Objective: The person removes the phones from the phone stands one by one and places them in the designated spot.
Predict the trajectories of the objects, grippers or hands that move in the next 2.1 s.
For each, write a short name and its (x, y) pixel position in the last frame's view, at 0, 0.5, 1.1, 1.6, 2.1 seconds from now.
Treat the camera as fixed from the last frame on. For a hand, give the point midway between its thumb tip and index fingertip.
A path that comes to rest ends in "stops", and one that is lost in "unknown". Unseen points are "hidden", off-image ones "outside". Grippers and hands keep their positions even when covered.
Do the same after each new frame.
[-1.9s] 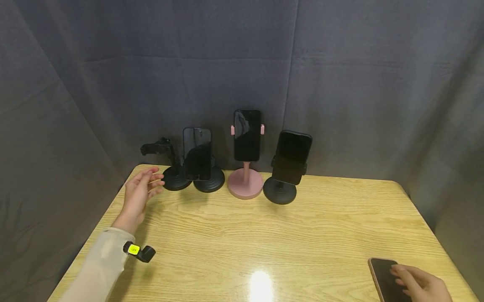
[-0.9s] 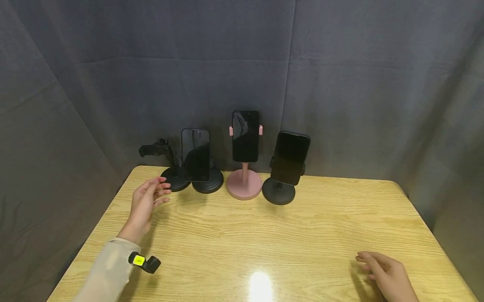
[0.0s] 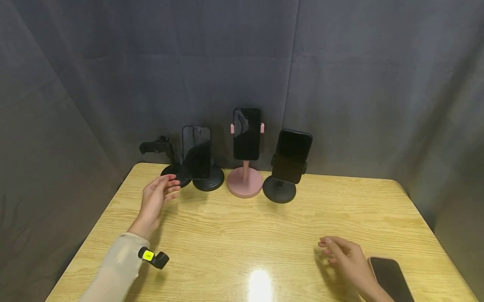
right hand: (320, 234) (298, 220) (281, 210) (260, 200) unknown

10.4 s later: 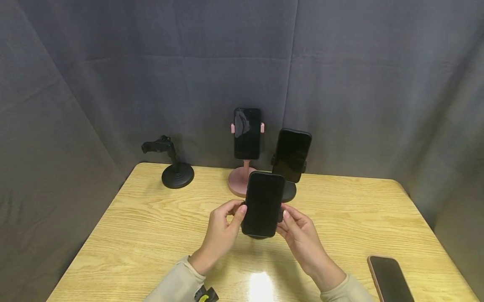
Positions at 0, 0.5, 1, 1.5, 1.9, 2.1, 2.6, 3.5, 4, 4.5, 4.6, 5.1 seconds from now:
right hand: (277, 204) (279, 210) (267, 216) (262, 208) (258, 207) stops

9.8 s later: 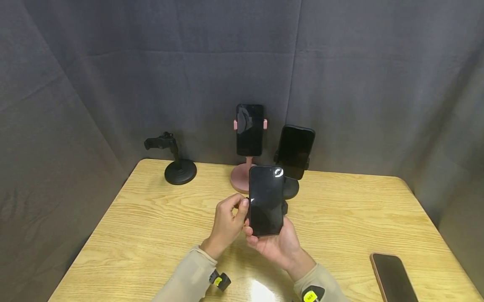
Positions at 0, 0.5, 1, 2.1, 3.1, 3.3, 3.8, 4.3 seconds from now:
black smartphone: (266, 200) (267, 201) (267, 203) (267, 204) (265, 205) (265, 206) (263, 208) (266, 212)
left hand: (247, 202) (249, 202) (250, 204) (253, 203) (256, 202) stops

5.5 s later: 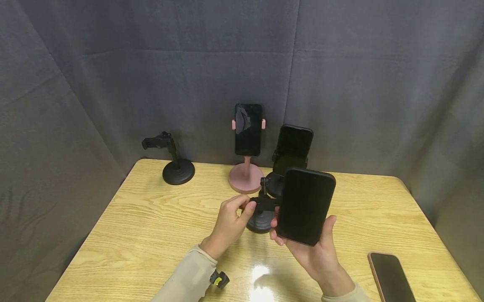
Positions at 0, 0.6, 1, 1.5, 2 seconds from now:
black smartphone: (306, 206) (310, 204) (319, 204) (325, 203) (325, 201)
left hand: (253, 204) (254, 204) (260, 197) (262, 197) (264, 200)
right hand: (305, 201) (312, 197) (321, 196) (328, 195) (330, 193)

